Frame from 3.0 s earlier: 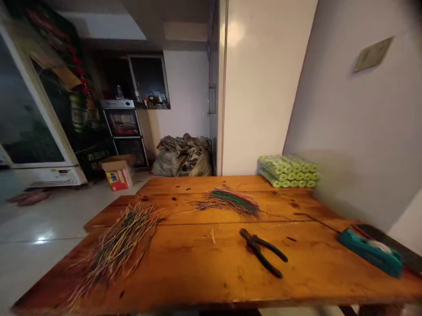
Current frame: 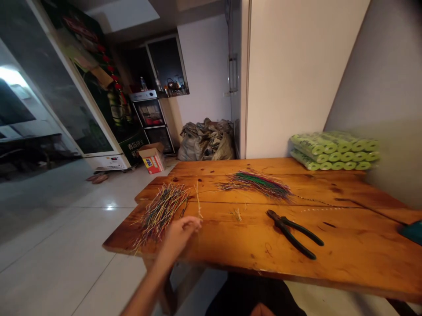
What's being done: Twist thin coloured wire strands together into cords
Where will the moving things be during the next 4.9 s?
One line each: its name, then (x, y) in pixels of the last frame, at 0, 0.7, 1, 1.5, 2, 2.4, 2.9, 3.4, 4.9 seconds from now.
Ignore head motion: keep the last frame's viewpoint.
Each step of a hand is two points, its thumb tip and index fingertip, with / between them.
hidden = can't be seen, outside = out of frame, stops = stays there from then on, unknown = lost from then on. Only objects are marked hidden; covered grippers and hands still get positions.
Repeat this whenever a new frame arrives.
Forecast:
bunch of thin yellow-green wire strands: (198, 211) hidden hidden hidden hidden hidden hidden hidden (268, 248)
left hand: (197, 221)/(201, 224) (202, 198)/(200, 198) (244, 222)/(241, 204) (245, 225)/(246, 214) (237, 216)/(236, 206) (254, 249)/(260, 231) (264, 266)/(267, 242) (264, 266)/(266, 243) (264, 253)/(267, 236)

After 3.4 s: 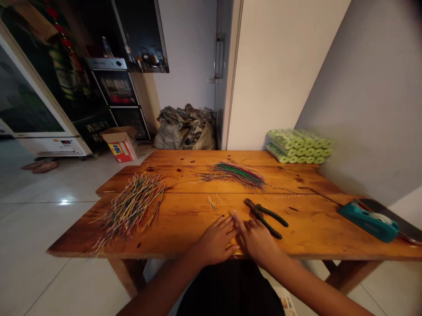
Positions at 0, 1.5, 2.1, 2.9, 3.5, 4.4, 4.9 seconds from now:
bunch of thin yellow-green wire strands: hidden (244, 233) (240, 247) (250, 292) (249, 279) (225, 273) (236, 283)
left hand: (239, 250)/(242, 229) (240, 238)/(243, 222) (238, 255)/(244, 244) (250, 293)/(258, 287) (240, 275)/(246, 273) (226, 278)/(226, 277) (235, 283)/(222, 275)
right hand: (242, 232)/(234, 214) (264, 256)/(258, 236) (264, 254)/(256, 240) (254, 260)/(246, 264) (249, 262)/(246, 271) (269, 254)/(264, 255) (237, 267)/(229, 269)

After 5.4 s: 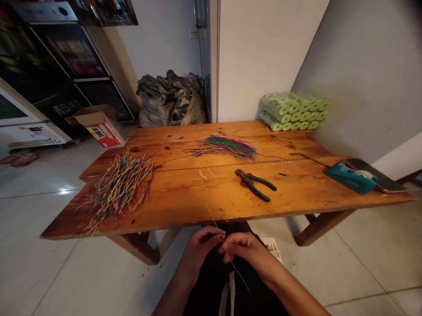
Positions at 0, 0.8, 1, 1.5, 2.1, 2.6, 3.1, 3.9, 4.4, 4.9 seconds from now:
bunch of thin yellow-green wire strands: (226, 245) (223, 231) (227, 231) (239, 220) (234, 218) (237, 219) (240, 225) (221, 215) (229, 218) (232, 219)
left hand: (223, 234)/(224, 234) (220, 224)/(221, 222) (224, 221)/(225, 222) (236, 209)/(236, 210) (230, 206)/(229, 208) (235, 209)/(234, 210) (241, 215)/(240, 217) (215, 203)/(214, 203) (223, 206)/(224, 206) (226, 207)/(225, 208)
right hand: (223, 243)/(218, 254) (250, 166)/(253, 166) (259, 168)/(260, 171) (262, 229)/(262, 232) (253, 240)/(250, 241) stops

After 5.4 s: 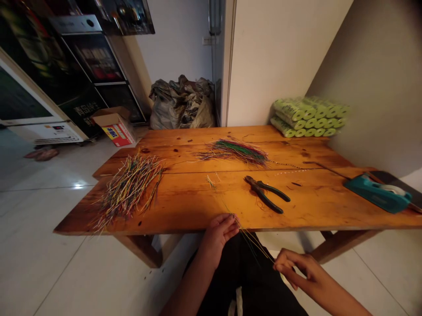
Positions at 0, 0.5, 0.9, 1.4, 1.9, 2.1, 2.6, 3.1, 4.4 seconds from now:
bunch of thin yellow-green wire strands: (241, 229) (244, 230) (240, 238) (206, 230) (221, 214) (223, 210) (244, 203) (250, 209) (259, 220)
left hand: (236, 216)/(236, 216) (242, 221)/(244, 224) (242, 234)/(241, 241) (206, 227)/(207, 228) (220, 210)/(219, 215) (223, 205)/(223, 210) (241, 194)/(241, 197) (247, 199)/(248, 202) (247, 198)/(248, 200)
right hand: (274, 264)/(280, 278) (253, 227)/(244, 234) (240, 240)/(239, 255) (245, 167)/(249, 166) (247, 163)/(249, 163) (252, 163)/(252, 166) (264, 199)/(261, 205) (278, 215)/(273, 229) (272, 234)/(282, 254)

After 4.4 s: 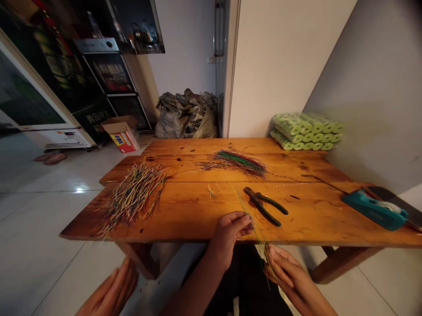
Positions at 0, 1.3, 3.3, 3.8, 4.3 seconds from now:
bunch of thin yellow-green wire strands: (255, 231) (255, 248) (204, 253) (214, 247) (234, 246)
left hand: (243, 210)/(245, 211) (254, 239)/(254, 243) unknown
right hand: (267, 245)/(277, 266) (260, 252)/(262, 263) (220, 249)/(213, 262) (221, 253)/(214, 268) (235, 248)/(231, 262)

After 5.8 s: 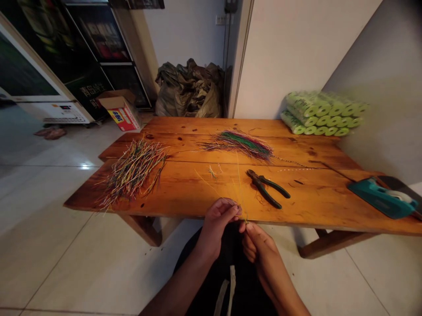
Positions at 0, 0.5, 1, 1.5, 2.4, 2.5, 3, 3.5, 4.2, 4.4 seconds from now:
bunch of thin yellow-green wire strands: (243, 216) (245, 217) (246, 219) (244, 221) (242, 222) (241, 221) (243, 229) (207, 229) (199, 227) (206, 226)
left hand: (239, 206)/(237, 209) (242, 205)/(238, 208) (242, 208)/(239, 209) (247, 208)/(245, 209) (247, 220)/(247, 223) (245, 221)/(246, 223) (246, 235)/(248, 238) (212, 219)/(213, 219) (202, 222)/(204, 222) (209, 220)/(209, 219)
right hand: (248, 222)/(240, 233) (249, 224)/(242, 234) (248, 225)/(244, 234) (247, 228)/(244, 235) (245, 231)/(240, 241) (248, 228)/(241, 229) (241, 225)/(243, 233) (232, 180)/(226, 174) (229, 190)/(225, 185) (232, 218)/(230, 204)

